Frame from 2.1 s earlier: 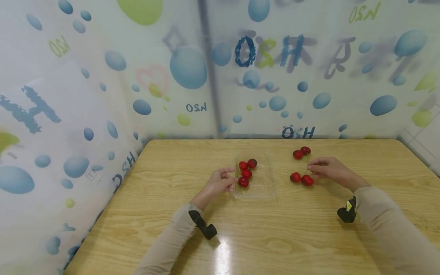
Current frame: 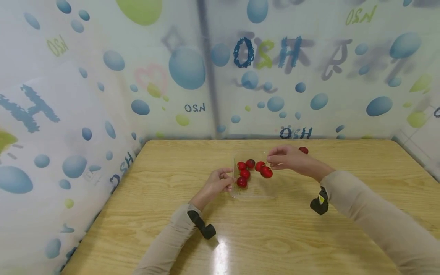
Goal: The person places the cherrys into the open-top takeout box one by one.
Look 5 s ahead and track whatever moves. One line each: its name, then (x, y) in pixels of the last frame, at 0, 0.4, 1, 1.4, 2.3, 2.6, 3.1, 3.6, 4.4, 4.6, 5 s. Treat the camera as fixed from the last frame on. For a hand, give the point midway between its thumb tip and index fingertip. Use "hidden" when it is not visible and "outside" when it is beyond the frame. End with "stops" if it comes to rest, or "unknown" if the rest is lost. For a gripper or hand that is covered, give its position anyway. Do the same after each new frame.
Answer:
pair of red cherries: (263, 170) (257, 167) (252, 168) (250, 168) (249, 171) stops
right hand: (264, 160) (257, 157) (251, 159) (247, 159) (246, 162) (247, 164) (248, 164) (248, 164) (253, 159) (257, 157) (270, 152)

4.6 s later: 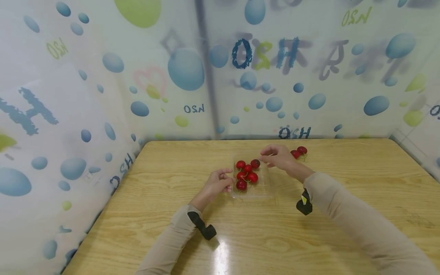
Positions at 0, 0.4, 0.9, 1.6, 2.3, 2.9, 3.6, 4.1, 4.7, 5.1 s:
right hand: (256, 156) (269, 152) (285, 149) (297, 148) (302, 153) (301, 157) (301, 158) (299, 158) (294, 158) (289, 158)

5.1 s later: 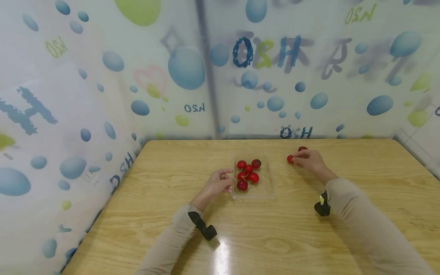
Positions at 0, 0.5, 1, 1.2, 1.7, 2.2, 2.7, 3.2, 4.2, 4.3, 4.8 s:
red cherry: (291, 160) (288, 163) (290, 166) (288, 167) (281, 168) (273, 169) (264, 176) (256, 182) (252, 187) (251, 187) (252, 192)
right hand: (290, 158) (287, 159) (288, 158) (286, 159) (278, 158) (270, 160) (258, 168) (251, 174) (247, 177) stops

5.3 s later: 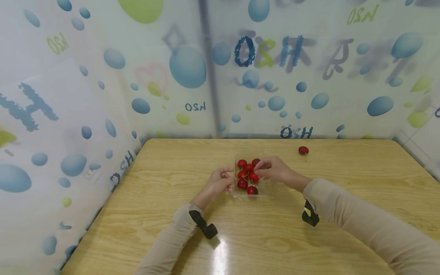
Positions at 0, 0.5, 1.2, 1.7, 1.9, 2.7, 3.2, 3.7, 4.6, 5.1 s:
right hand: (252, 172) (255, 163) (266, 156) (279, 152) (284, 151) (297, 152) (301, 151) (304, 153) (304, 157) (304, 157)

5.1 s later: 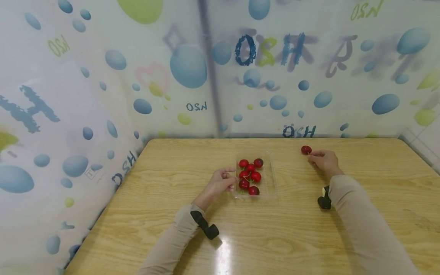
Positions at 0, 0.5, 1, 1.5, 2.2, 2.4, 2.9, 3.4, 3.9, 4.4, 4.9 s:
dark red cherry: (306, 150) (306, 150) (306, 150) (304, 151) (299, 153) (299, 154) (299, 155) (296, 155) (290, 157) (291, 159) (286, 159)
right hand: (306, 156) (306, 156) (306, 157) (305, 156) (304, 157) (304, 157) (305, 156) (302, 156) (294, 154) (293, 153) (287, 153)

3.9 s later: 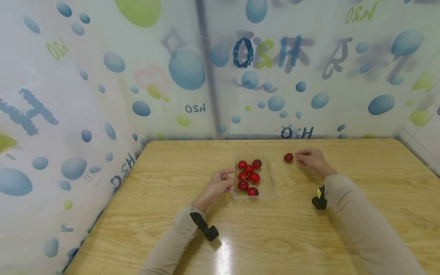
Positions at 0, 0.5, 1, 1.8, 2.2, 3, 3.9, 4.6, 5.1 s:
dark red cherry: (288, 157) (289, 159) (285, 160) (277, 159) (273, 155) (261, 164) (259, 166) (253, 161) (248, 159)
right hand: (292, 155) (291, 154) (285, 154) (276, 152) (273, 148) (259, 157) (255, 159) (249, 153) (243, 152)

